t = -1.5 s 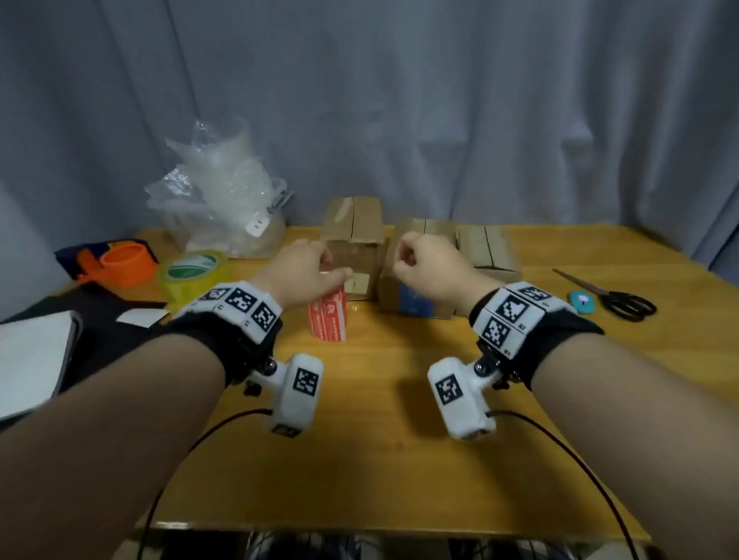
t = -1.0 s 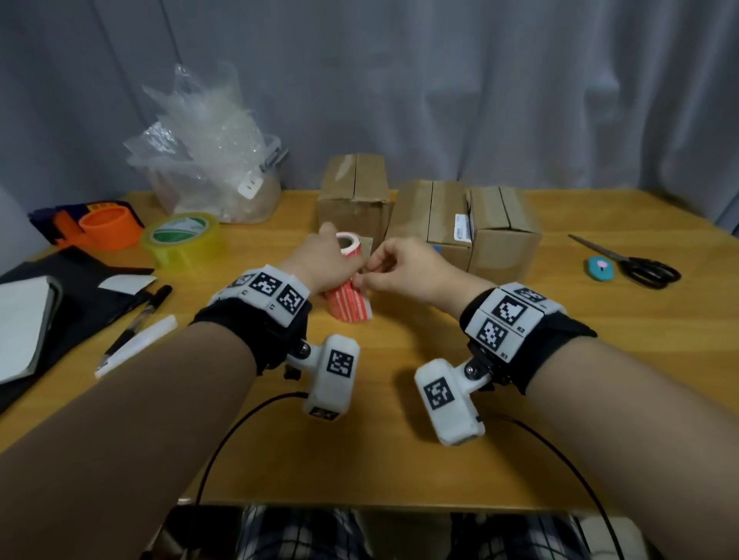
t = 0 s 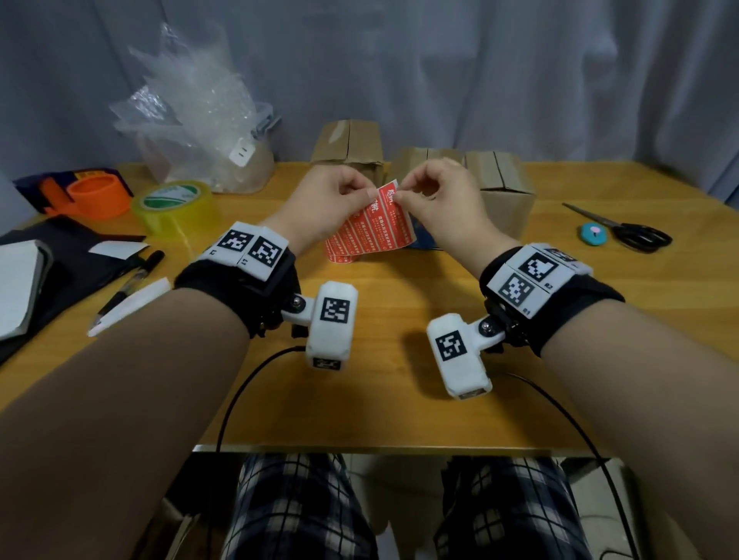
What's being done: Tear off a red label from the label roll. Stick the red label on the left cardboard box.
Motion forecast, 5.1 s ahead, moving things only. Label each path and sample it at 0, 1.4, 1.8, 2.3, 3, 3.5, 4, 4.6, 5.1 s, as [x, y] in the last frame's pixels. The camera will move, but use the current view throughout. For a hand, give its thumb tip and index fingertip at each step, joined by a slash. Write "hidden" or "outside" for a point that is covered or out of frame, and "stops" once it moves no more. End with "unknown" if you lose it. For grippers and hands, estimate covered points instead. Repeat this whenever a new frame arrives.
red label roll: [365, 229] [362, 231] [353, 220] [352, 236] [343, 243] [301, 275] [304, 287] stops
red label strip: hidden [388, 205] [396, 194] [429, 143] [408, 150] [395, 131] [380, 58] [338, 100] [345, 112]
tall cardboard box with yellow sticker: [349, 150] [349, 150] [349, 150] [349, 150] [349, 150] [349, 150] [346, 154] [344, 174] [347, 187]
left hand: [378, 187]/[379, 193] [381, 188]/[376, 182] [366, 169]/[352, 158] [369, 167]/[365, 177] [360, 227]/[353, 206] [341, 236]/[316, 229] [347, 114]/[325, 107] [330, 142]/[332, 139] [335, 120]/[327, 126]
right hand: [397, 186]/[406, 185] [402, 202]/[387, 192] [400, 182]/[401, 178] [448, 132]/[456, 128] [422, 150]/[425, 148] [395, 151]/[412, 129] [391, 75]/[397, 66] [353, 93]/[352, 102] [366, 89]/[357, 107]

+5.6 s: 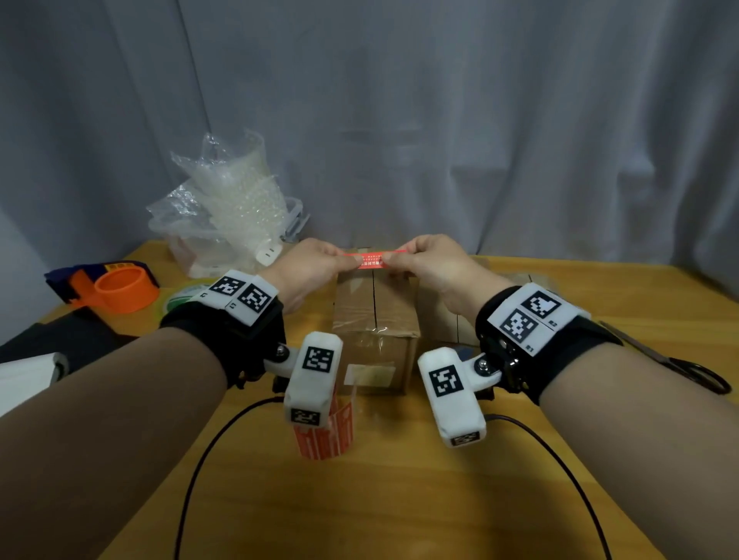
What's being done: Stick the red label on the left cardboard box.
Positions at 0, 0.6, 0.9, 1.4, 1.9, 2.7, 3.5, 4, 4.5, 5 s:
red label strip: [373, 259] [376, 281] [375, 283] [375, 286] [381, 285] [370, 288] [369, 285] [366, 285] [362, 258] [361, 254]
tall cardboard box with yellow sticker: [375, 326] [375, 326] [375, 326] [375, 326] [375, 326] [375, 326] [375, 326] [367, 324] [360, 293] [356, 296]
left hand: [364, 254]/[362, 265] [378, 274]/[352, 285] [374, 276]/[349, 287] [376, 277]/[351, 284] [380, 281]/[359, 283] [371, 282]/[343, 291] [380, 277]/[347, 292] [351, 276]/[338, 286] [335, 261]/[342, 267] [349, 245]/[339, 238]
right hand: [381, 257]/[392, 261] [374, 272]/[397, 273] [372, 271]/[396, 271] [371, 277]/[392, 280] [390, 282]/[401, 275] [372, 279]/[401, 286] [369, 269]/[386, 287] [383, 277]/[391, 291] [388, 269]/[385, 271] [398, 259]/[390, 260]

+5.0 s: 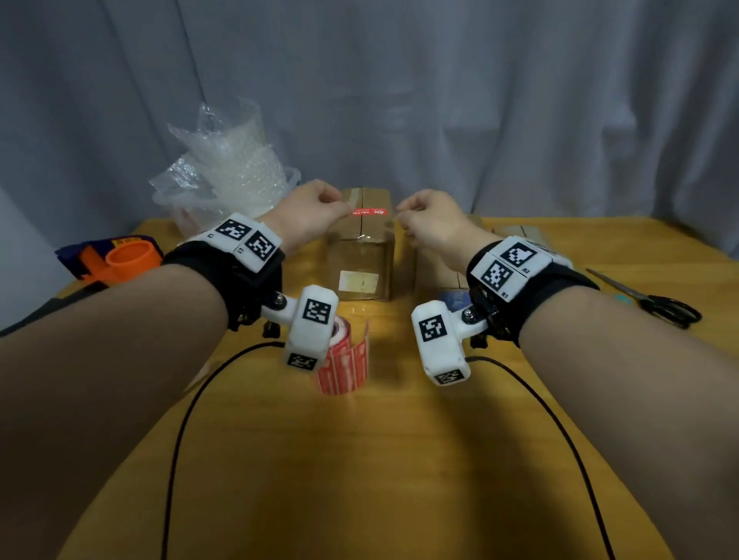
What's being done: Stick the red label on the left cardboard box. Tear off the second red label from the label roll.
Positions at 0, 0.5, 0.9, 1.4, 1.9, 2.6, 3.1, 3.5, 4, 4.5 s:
red label roll: [343, 360] [343, 370] [388, 348] [399, 340] [399, 344] [385, 344] stops
left hand: [355, 200]/[343, 196] [354, 364]/[362, 315] [398, 336]/[403, 319] [403, 300]/[402, 296] [410, 304]/[409, 303] [401, 308]/[404, 309] [402, 314]/[396, 309] [404, 312]/[393, 304] [406, 314]/[398, 305] [416, 319]/[404, 316]
right hand: [401, 212]/[394, 212] [410, 345]/[385, 303] [407, 329]/[410, 327] [426, 305]/[419, 305] [428, 306]/[431, 308] [407, 314]/[406, 312] [408, 314]/[405, 314] [407, 319]/[404, 320] [411, 317]/[409, 319] [409, 323]/[410, 332]

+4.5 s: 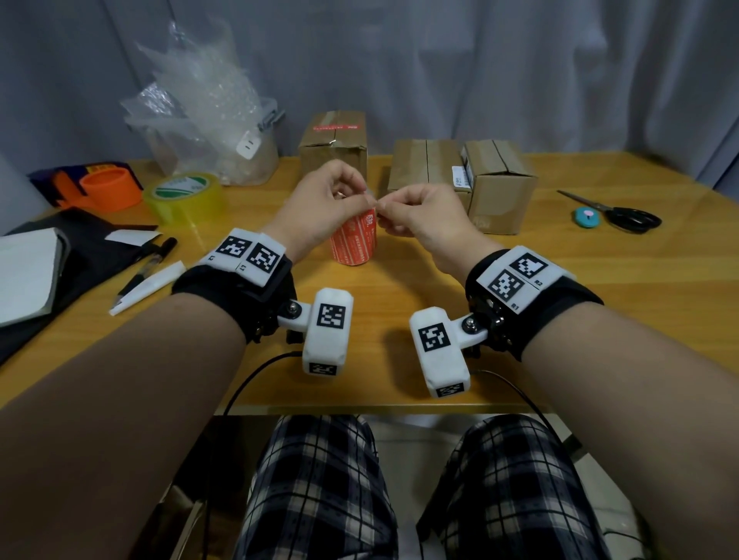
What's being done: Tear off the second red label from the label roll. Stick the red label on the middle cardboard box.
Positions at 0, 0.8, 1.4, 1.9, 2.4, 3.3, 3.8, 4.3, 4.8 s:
red label strip: hidden [398, 205] [447, 159] [442, 122] [431, 86] [434, 112] [426, 152] [425, 157] [428, 162]
left hand: [380, 196]/[369, 190] [350, 184]/[348, 201] [433, 166]/[411, 157] [439, 127]/[427, 131] [423, 73]/[420, 78] [420, 100]/[415, 109] [417, 140]/[401, 149] [418, 141]/[413, 150] [427, 151]/[405, 160]
right hand: [376, 206]/[376, 211] [419, 195]/[418, 200] [462, 154]/[468, 164] [444, 123]/[448, 133] [444, 89]/[441, 118] [446, 104]/[455, 118] [431, 142]/[455, 138] [427, 146]/[457, 143] [424, 150]/[453, 146]

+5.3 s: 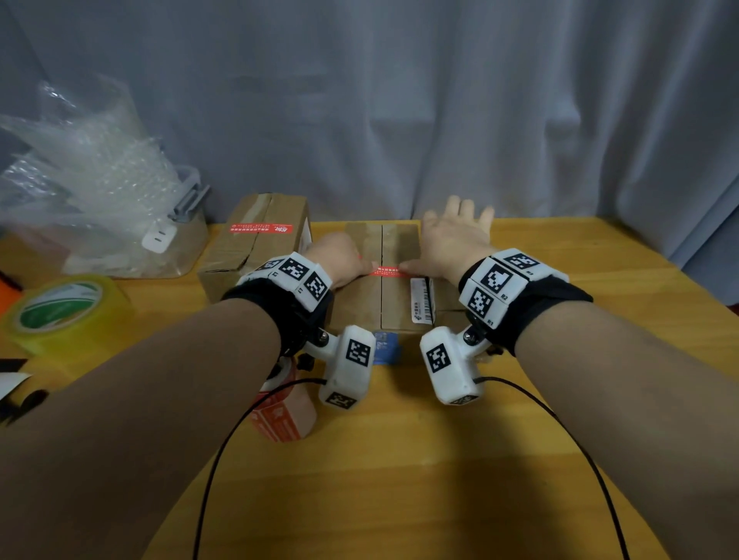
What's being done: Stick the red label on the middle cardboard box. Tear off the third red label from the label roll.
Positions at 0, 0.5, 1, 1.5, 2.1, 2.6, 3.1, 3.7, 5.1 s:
red label roll: [283, 406] [283, 406] [283, 406] [283, 406] [283, 406] [283, 406] [283, 406] [267, 392] [324, 365]
red label strip: [386, 271] [386, 272] [378, 270] [380, 271] [379, 271] [363, 265] [360, 270] stops
left hand: [378, 262]/[354, 273] [378, 262]/[355, 277] [345, 259]/[335, 253] [379, 291]/[360, 261] [386, 304]/[358, 261] [373, 293]/[325, 271] [351, 255]/[338, 257] [251, 353]/[262, 333] [323, 390]/[327, 383]
right hand: [394, 265]/[431, 224] [407, 269]/[430, 222] [413, 278]/[406, 286] [411, 295]/[402, 266] [403, 297]/[406, 270] [388, 293]/[396, 275] [364, 270]/[357, 266] [254, 425]/[264, 388] [357, 352]/[359, 339]

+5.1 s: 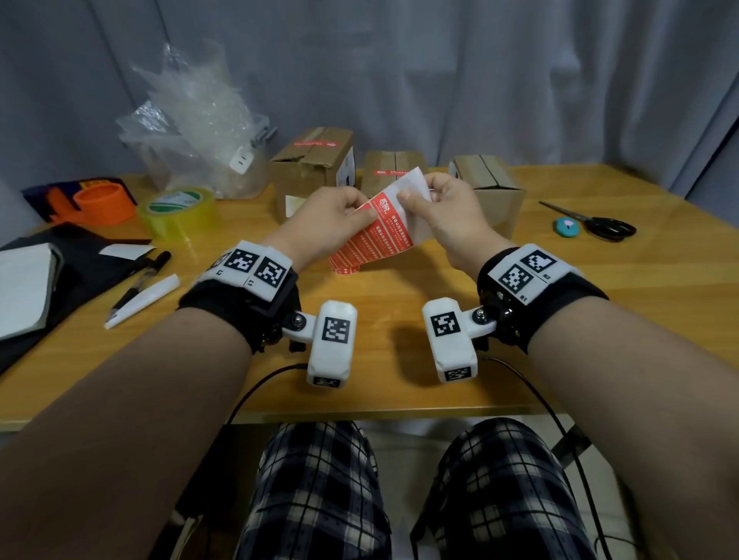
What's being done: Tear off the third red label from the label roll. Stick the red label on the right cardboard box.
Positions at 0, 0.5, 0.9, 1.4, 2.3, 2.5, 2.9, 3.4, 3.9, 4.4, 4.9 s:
red label roll: [372, 234] [373, 240] [363, 238] [357, 244] [367, 236] [362, 233] [366, 253] [366, 253] [366, 253] hidden hidden
red label strip: hidden hidden hidden hidden [407, 208] [417, 211] [438, 186] [440, 149] [450, 118] [490, 116] [487, 152]
left hand: [380, 206]/[380, 213] [378, 204]/[380, 208] [371, 201]/[380, 202] [376, 206]/[382, 201] [377, 196]/[369, 191] [361, 193]/[353, 192] [400, 193]/[386, 186] [439, 160]/[427, 157] [452, 108]/[446, 113] [481, 121]/[476, 124] [494, 171]/[480, 165]
right hand: [402, 188]/[403, 186] [403, 195]/[424, 193] [380, 203]/[383, 198] [378, 202]/[383, 202] [415, 207]/[415, 210] [435, 202]/[436, 209] [456, 181]/[458, 185] [443, 142]/[449, 157] [485, 106]/[489, 111] [508, 110]/[511, 120] [504, 143]/[500, 156]

